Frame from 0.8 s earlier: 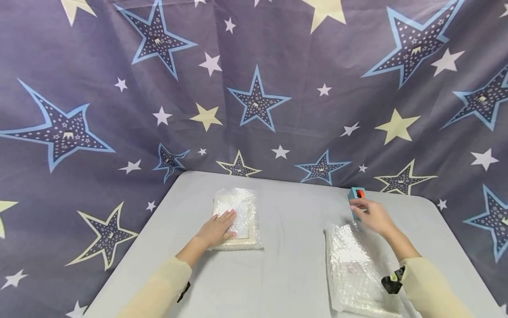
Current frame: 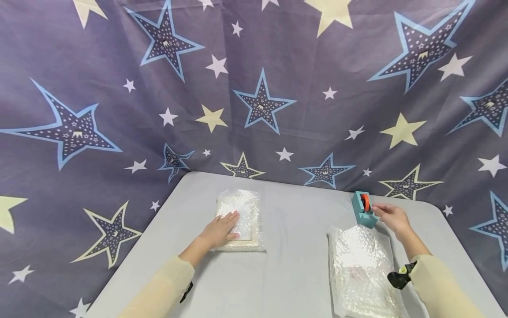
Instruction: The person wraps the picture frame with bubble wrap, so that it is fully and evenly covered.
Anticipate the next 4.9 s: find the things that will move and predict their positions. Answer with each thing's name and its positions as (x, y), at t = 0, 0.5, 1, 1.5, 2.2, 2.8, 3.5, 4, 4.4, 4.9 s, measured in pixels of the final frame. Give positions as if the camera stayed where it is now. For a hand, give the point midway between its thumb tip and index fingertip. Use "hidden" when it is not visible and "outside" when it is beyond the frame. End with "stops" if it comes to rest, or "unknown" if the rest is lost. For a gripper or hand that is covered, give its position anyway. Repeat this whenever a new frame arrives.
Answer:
right hand: (366, 206) (364, 213) (365, 216) (364, 216) (364, 216) (362, 212) (362, 208) stops

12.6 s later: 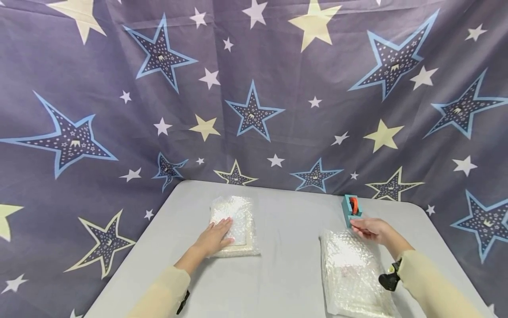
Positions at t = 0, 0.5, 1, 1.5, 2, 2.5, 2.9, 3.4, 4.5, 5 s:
strip of clear tape: (352, 220) (326, 214) (302, 211) (279, 209) (256, 211) (240, 213) (238, 215) (239, 216) hidden hidden
right hand: (343, 223) (319, 217) (296, 213) (273, 210) (251, 212) (237, 218) (236, 220) (237, 218) (251, 209) (247, 225)

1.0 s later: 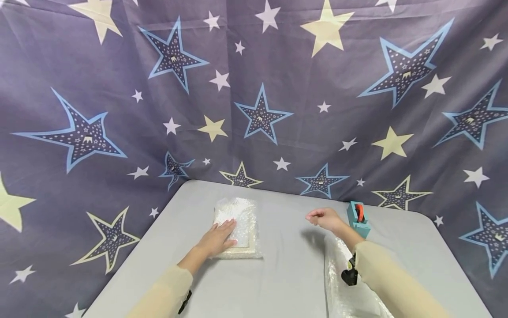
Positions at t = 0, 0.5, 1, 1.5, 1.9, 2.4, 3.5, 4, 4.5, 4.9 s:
strip of clear tape: (307, 216) (283, 212) (260, 213) (244, 214) (243, 217) (243, 217) hidden hidden hidden hidden
right hand: (301, 217) (278, 213) (255, 215) (241, 219) (240, 222) (241, 220) (256, 211) (251, 227) (244, 226) (243, 225)

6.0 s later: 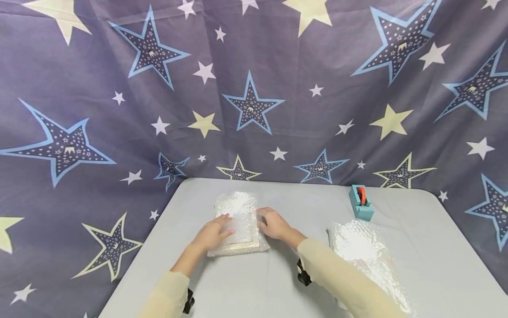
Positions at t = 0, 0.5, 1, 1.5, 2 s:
bubble-wrapped picture frame: (238, 224) (237, 225) (238, 224) (253, 215) (275, 214)
left hand: (227, 223) (209, 220) (210, 222) (225, 213) (247, 211)
right hand: (253, 215) (254, 219) (255, 219) (270, 211) (292, 213)

